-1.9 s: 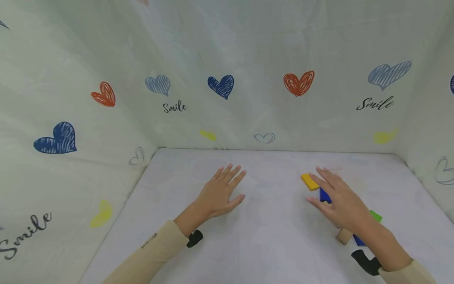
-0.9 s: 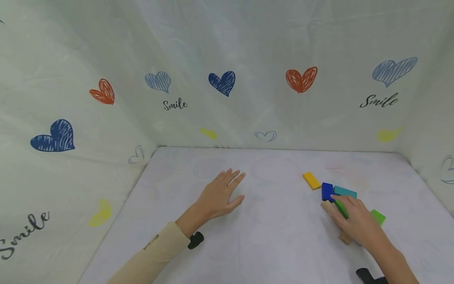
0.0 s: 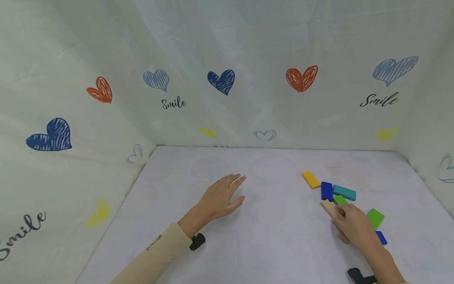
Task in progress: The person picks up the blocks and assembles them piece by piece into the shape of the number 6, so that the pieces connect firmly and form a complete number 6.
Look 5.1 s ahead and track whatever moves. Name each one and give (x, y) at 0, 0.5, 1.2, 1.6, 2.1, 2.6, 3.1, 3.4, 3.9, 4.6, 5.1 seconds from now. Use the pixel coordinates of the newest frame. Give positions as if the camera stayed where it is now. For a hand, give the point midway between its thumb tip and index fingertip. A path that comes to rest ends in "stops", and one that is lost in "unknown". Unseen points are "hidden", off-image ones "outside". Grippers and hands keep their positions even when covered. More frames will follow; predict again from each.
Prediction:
plain wooden block: (330, 209) (329, 209) (316, 196) (301, 188) (282, 182) (264, 179) (252, 181) stops
right hand: (337, 215) (337, 215) (322, 201) (307, 194) (286, 184) (266, 181) (255, 182) (251, 184) (252, 182) (259, 177) (276, 173)

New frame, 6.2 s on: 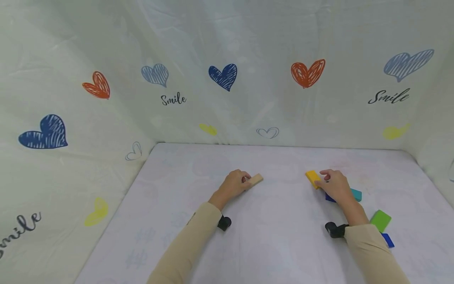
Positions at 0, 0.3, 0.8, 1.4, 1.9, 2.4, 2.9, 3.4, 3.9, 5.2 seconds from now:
yellow block: (314, 178) (315, 179) (315, 178) (314, 178) (313, 177) (307, 175) (290, 173) (276, 170) (271, 170) (267, 166)
right hand: (319, 179) (319, 181) (318, 183) (318, 183) (318, 182) (310, 179) (292, 176) (278, 172) (277, 169) (274, 166)

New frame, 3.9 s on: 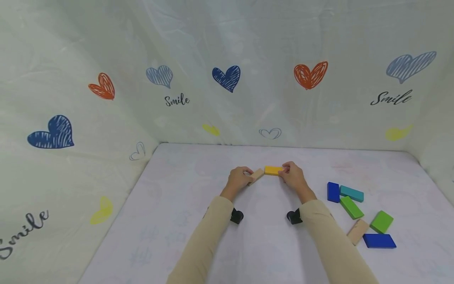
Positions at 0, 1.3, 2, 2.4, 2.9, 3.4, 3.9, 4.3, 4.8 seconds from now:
right hand: (280, 170) (276, 166) (276, 165) (276, 165) (280, 162) (295, 167) (317, 191) (337, 208) (353, 221)

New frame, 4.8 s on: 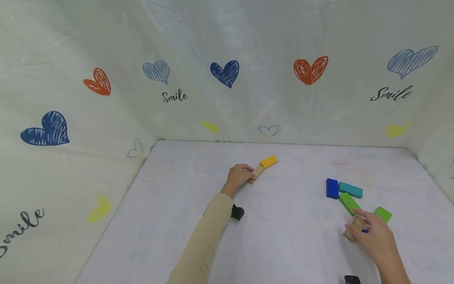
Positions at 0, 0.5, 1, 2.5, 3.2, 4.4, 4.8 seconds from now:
plain wooden block: (354, 228) (355, 228) (354, 228) (353, 228) (345, 224) (278, 202) (263, 202)
right hand: (352, 218) (359, 224) (359, 226) (355, 227) (344, 217) (278, 197) (263, 195)

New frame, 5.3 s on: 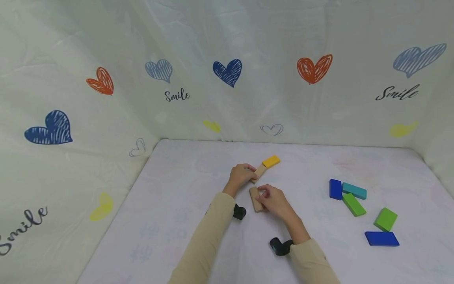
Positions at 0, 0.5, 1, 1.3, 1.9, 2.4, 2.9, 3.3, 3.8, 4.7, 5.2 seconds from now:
right hand: (256, 195) (255, 195) (254, 193) (254, 193) (254, 194) (255, 194) (255, 193) (256, 194) (265, 195) (320, 204) (355, 210)

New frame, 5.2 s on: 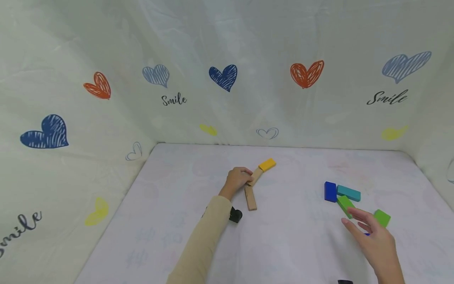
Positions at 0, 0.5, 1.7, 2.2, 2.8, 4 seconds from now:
dark blue block: (368, 234) (368, 234) (376, 239) (376, 239) (374, 237) (309, 224)
right hand: (349, 212) (375, 223) (383, 241) (384, 241) (381, 241) (318, 224)

